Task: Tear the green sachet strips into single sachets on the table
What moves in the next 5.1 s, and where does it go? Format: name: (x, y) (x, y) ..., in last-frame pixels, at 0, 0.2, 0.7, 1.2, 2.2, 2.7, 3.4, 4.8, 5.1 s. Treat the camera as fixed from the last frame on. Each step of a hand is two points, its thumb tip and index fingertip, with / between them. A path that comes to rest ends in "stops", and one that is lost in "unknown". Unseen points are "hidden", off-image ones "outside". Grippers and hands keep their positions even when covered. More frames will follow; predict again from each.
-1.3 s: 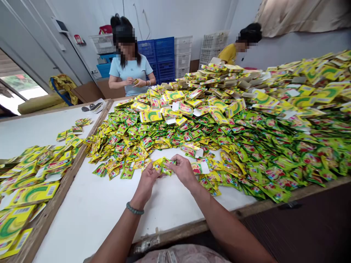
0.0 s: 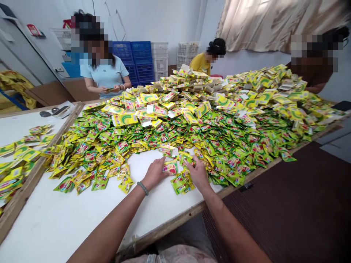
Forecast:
small yellow printed carton: (171, 169) (160, 172) (146, 183) (143, 186) (141, 188) (142, 185) (141, 189) (78, 196) hidden
bunch of green and yellow sachets: (186, 159) (177, 158) (153, 165) (144, 171) (146, 174) (146, 171) (143, 177) hidden hidden
left hand: (171, 173)/(168, 159) (162, 173)/(160, 168) (142, 181)/(145, 175) (135, 181)/(139, 175) (134, 182)/(138, 178) (135, 181)/(139, 175) (135, 186)/(139, 178) (70, 191)/(68, 189) unknown
right hand: (185, 160)/(186, 159) (178, 159)/(178, 155) (151, 166)/(151, 163) (143, 169)/(150, 167) (145, 178)/(146, 176) (149, 173)/(150, 172) (145, 179)/(148, 179) (146, 191)/(141, 183) (120, 177)/(118, 178)

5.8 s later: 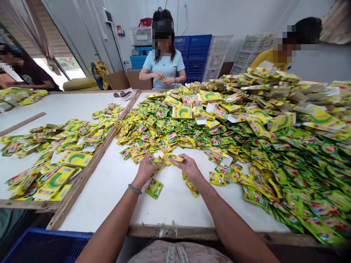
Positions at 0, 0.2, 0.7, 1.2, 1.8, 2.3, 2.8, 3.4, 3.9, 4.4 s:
small yellow printed carton: (215, 156) (215, 156) (215, 156) (191, 160) (174, 167) (170, 171) (169, 171) (168, 167) (156, 167) hidden
bunch of yellow sachets: (172, 159) (172, 162) (169, 166) (180, 165) (195, 165) (189, 162) (186, 162) hidden hidden hidden
left hand: (162, 164)/(155, 160) (169, 169)/(163, 164) (168, 167)/(165, 164) (171, 166)/(167, 162) (172, 170)/(168, 156) (169, 168)/(168, 163) (169, 169)/(170, 163) (166, 165)/(166, 160) (155, 162)/(154, 158) unknown
right hand: (175, 163)/(175, 161) (177, 163)/(175, 161) (173, 166)/(173, 167) (193, 160)/(193, 159) (192, 166)/(192, 166) (185, 162)/(185, 162) (182, 161)/(186, 164) (177, 161)/(175, 158) (160, 164)/(162, 150) (135, 156)/(130, 146)

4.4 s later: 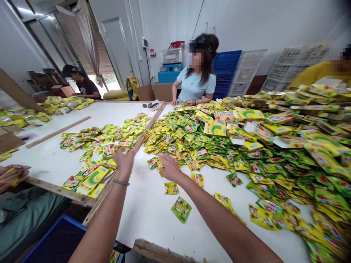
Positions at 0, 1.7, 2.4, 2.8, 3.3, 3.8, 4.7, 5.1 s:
small yellow printed carton: hidden (261, 163) (205, 177) (193, 183) (207, 196) (211, 203) (211, 201) (209, 198)
bunch of yellow sachets: hidden (232, 203) (211, 202) (199, 205) (224, 183) (224, 184) (219, 187) hidden
right hand: (164, 168)/(159, 156) (258, 161)/(255, 158) (209, 198)/(206, 195) (203, 218)/(196, 214) (220, 182)/(217, 177) (220, 187)/(218, 182) (220, 192)/(218, 187) (214, 195)/(209, 182)

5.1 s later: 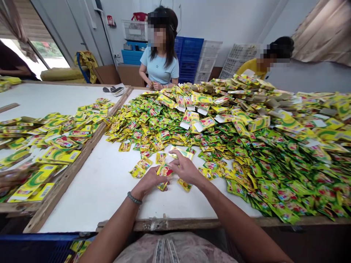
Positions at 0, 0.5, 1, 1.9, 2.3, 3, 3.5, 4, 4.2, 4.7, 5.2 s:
small yellow printed carton: (185, 154) (178, 152) (156, 159) (161, 174) (163, 177) (161, 174) (160, 177) (163, 174) (159, 176) (156, 180) hidden
bunch of green and yellow sachets: hidden hidden (157, 174) (172, 162) (171, 165) (171, 160) (170, 162) hidden hidden hidden hidden
right hand: (168, 165)/(166, 157) (180, 156)/(183, 146) (159, 175)/(156, 167) (171, 163)/(171, 164) (171, 167)/(172, 161) (172, 159)/(174, 159) (168, 163)/(170, 163) (168, 166)/(167, 169) (162, 174)/(162, 175) (160, 172)/(161, 176) (167, 155)/(166, 153)

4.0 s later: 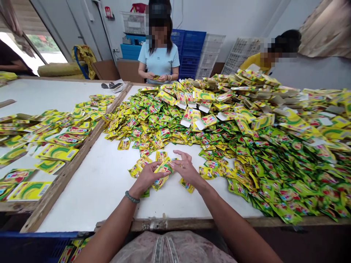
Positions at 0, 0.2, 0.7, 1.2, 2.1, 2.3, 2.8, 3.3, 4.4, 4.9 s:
small yellow printed carton: (162, 173) (158, 176) (156, 179) hidden hidden hidden hidden hidden hidden hidden
bunch of yellow sachets: hidden hidden hidden (160, 158) (172, 158) (169, 159) (177, 153) (197, 145) (181, 148) (182, 147)
small yellow printed carton: hidden hidden hidden (187, 117) (187, 117) (187, 117) (187, 117) (188, 116) (161, 156) (164, 159)
left hand: (167, 173)/(166, 165) (165, 171)/(166, 165) (160, 168)/(161, 168) unknown
right hand: (168, 165)/(166, 168) (161, 174)/(162, 174) (160, 171)/(161, 175) (167, 154)/(165, 152) (171, 155)/(171, 157) (170, 156)/(172, 157) (178, 152)/(176, 151) (195, 144)/(195, 142) (178, 149)/(177, 145) (181, 148)/(178, 145)

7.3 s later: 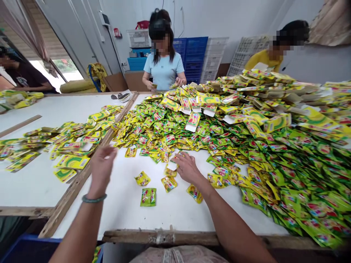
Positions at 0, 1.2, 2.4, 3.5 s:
small yellow printed carton: hidden (145, 178) (155, 186) (156, 181)
bunch of green and yellow sachets: hidden (161, 159) (170, 170) (168, 162)
left hand: (125, 153)/(123, 150) (147, 171)/(149, 166) (157, 176)/(159, 174) (157, 174)/(157, 170)
right hand: (181, 167)/(173, 159) (163, 159)/(163, 153) (173, 169)/(168, 169) (170, 162)/(169, 160)

